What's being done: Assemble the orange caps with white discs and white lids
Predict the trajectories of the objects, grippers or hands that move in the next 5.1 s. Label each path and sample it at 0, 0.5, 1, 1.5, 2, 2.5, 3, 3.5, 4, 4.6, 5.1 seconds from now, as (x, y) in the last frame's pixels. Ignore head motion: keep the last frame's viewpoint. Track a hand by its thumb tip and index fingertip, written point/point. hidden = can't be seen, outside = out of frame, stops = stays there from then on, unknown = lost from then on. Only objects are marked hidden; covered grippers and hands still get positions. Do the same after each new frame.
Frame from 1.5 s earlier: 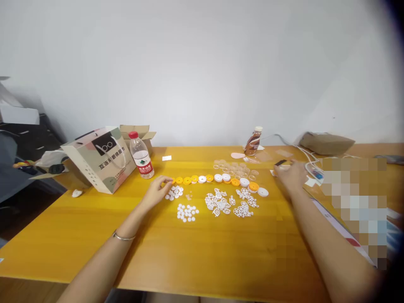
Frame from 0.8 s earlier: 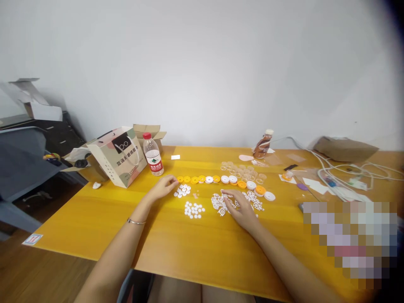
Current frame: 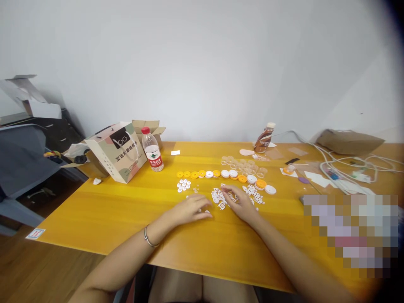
orange cap: (180, 175) (179, 175) (202, 201) (207, 212) stops
left hand: (209, 211)/(211, 206) (177, 179)/(178, 177) (202, 207)/(203, 198) (208, 214)/(209, 202) (193, 190)/(194, 190) (194, 189)/(193, 191) (195, 190)/(195, 192) (197, 192)/(197, 193) (197, 194)/(197, 194) (201, 198)/(200, 198) (208, 211)/(207, 210)
right hand: (225, 193)/(221, 189) (224, 194)/(220, 190) (225, 193)/(221, 189) (223, 196)/(219, 192) (212, 216)/(211, 212) (209, 216)/(207, 209) (211, 216)/(208, 210) stops

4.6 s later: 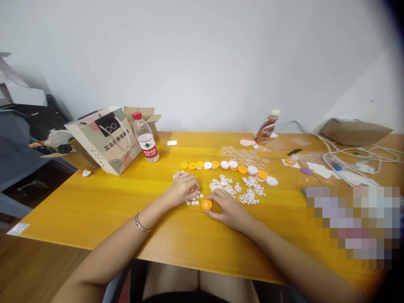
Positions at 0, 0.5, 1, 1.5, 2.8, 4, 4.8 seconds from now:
orange cap: (206, 205) (208, 205) (208, 205) (208, 205) (210, 197) (212, 191) (212, 192)
small white disc: hidden hidden hidden hidden hidden (188, 192) (206, 192)
left hand: (199, 190)/(198, 190) (207, 203)/(205, 203) (208, 206)/(207, 206) (208, 207)/(205, 205) (207, 198)/(207, 196) (188, 192)/(189, 194) (204, 193)/(206, 193)
right hand: (209, 209)/(206, 202) (208, 209)/(207, 204) (207, 210)/(208, 205) (207, 211)/(207, 206) (209, 203)/(204, 191) (213, 196)/(210, 185) (211, 195)/(210, 187)

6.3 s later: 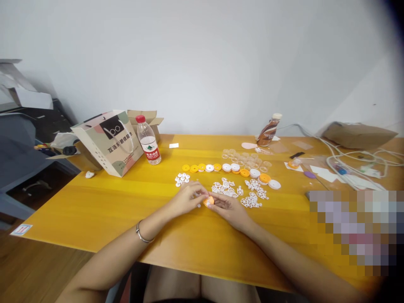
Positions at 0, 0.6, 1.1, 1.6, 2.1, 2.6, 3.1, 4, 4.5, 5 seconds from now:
orange cap: (209, 201) (209, 202) (215, 193) (217, 193) (217, 192) (216, 192) (215, 194) (213, 200) (212, 201) hidden
white round lid: (227, 167) (227, 167) (227, 167) (228, 167) (214, 170) (205, 185) (212, 195) (212, 199) (211, 199) (213, 214)
small white disc: (208, 204) (207, 205) (215, 197) (215, 195) (216, 195) (215, 195) hidden hidden hidden hidden
small white disc: (210, 199) (211, 201) (215, 191) (217, 190) (217, 190) (217, 191) hidden hidden hidden hidden
left hand: (208, 197)/(208, 198) (209, 197)/(205, 194) (201, 181)/(201, 183) (228, 173)/(226, 165) (214, 170)/(216, 163) (204, 185)/(208, 179) (212, 200)/(219, 186) (210, 204)/(215, 194) (211, 206)/(214, 196) (212, 221)/(220, 213)
right hand: (210, 206)/(204, 192) (209, 206)/(204, 193) (215, 200)/(212, 185) (216, 199)/(215, 186) (216, 199)/(215, 185) (215, 199)/(214, 186) (213, 201)/(212, 188) (214, 205)/(211, 194) (213, 205)/(215, 193) (245, 177)/(247, 179)

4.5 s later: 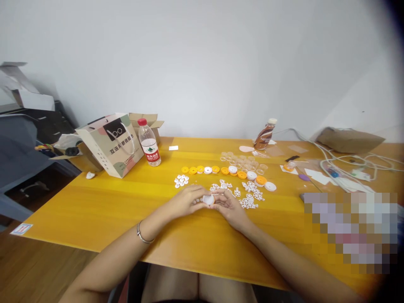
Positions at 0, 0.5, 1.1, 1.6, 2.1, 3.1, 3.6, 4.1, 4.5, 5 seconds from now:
white round lid: (209, 199) (211, 214) (214, 216) stops
white lattice insert: hidden hidden hidden hidden (230, 182) (214, 193) (214, 198) (215, 198) (214, 198) (210, 195)
left hand: (209, 206)/(212, 197) (210, 221)/(217, 213) (218, 205)/(223, 202) (219, 208)/(217, 204) (214, 203)/(214, 202) (213, 196)/(215, 189) (213, 197)/(218, 192) (213, 195)/(216, 191) (214, 193)/(215, 192) (209, 197)/(213, 193)
right hand: (211, 205)/(212, 194) (241, 179)/(243, 180) (235, 191)/(233, 189) (237, 188)/(231, 187) (233, 185)/(228, 178) (218, 192)/(214, 194) (217, 194)/(212, 195) (216, 199)/(212, 197) (218, 197)/(215, 198) (225, 188)/(222, 183)

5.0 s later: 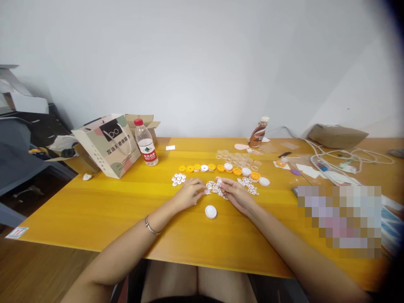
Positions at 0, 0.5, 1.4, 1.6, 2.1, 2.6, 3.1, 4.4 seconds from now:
white lattice insert: (207, 191) (207, 191) (211, 189) (210, 190) (210, 190) (210, 190) (208, 188) (212, 208)
white lattice piece: (219, 181) (216, 185) (212, 187) (211, 188) (211, 189) (211, 189) (209, 187) (212, 208)
left hand: (206, 193)/(210, 190) (206, 192)/(207, 193) (210, 190)/(212, 186) (208, 189)/(211, 185) (208, 189)/(211, 185) (210, 189)/(210, 186) (208, 187)/(207, 180) (212, 208)/(214, 207)
right hand: (220, 184)/(218, 180) (219, 185)/(219, 181) (214, 191)/(212, 185) (214, 193)/(210, 185) (213, 193)/(211, 186) (213, 192)/(211, 187) (214, 191)/(210, 184) (212, 221)/(210, 210)

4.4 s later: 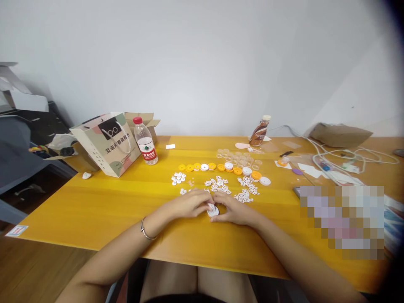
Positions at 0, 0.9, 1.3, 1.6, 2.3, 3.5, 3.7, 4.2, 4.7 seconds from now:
orange cap: hidden hidden hidden hidden (217, 196) (218, 197) (217, 196) (221, 213) hidden
white round lid: (213, 212) (216, 197) (219, 190) (220, 185) (216, 194) (216, 195) (215, 194) (219, 208) (213, 198)
white lattice insert: (211, 208) (216, 194) (219, 189) (220, 183) (214, 191) (214, 192) (213, 192) (217, 204) (212, 196)
clear plastic dome cover: hidden hidden (224, 152) (216, 159) (212, 187) (212, 191) (210, 190) (215, 201) (210, 194)
left hand: (211, 208)/(214, 207) (214, 160)/(214, 156) (224, 154)/(225, 149) (215, 158)/(215, 154) (212, 190)/(212, 182) (211, 192)/(214, 185) (212, 192)/(213, 188) (212, 200)/(223, 200) (210, 195)/(215, 190)
right hand: (212, 221)/(210, 209) (214, 203)/(213, 197) (217, 196)/(215, 187) (217, 190)/(216, 183) (212, 198)/(208, 189) (213, 197)/(212, 200) (211, 199)/(208, 197) (223, 203)/(213, 210) (212, 203)/(211, 205)

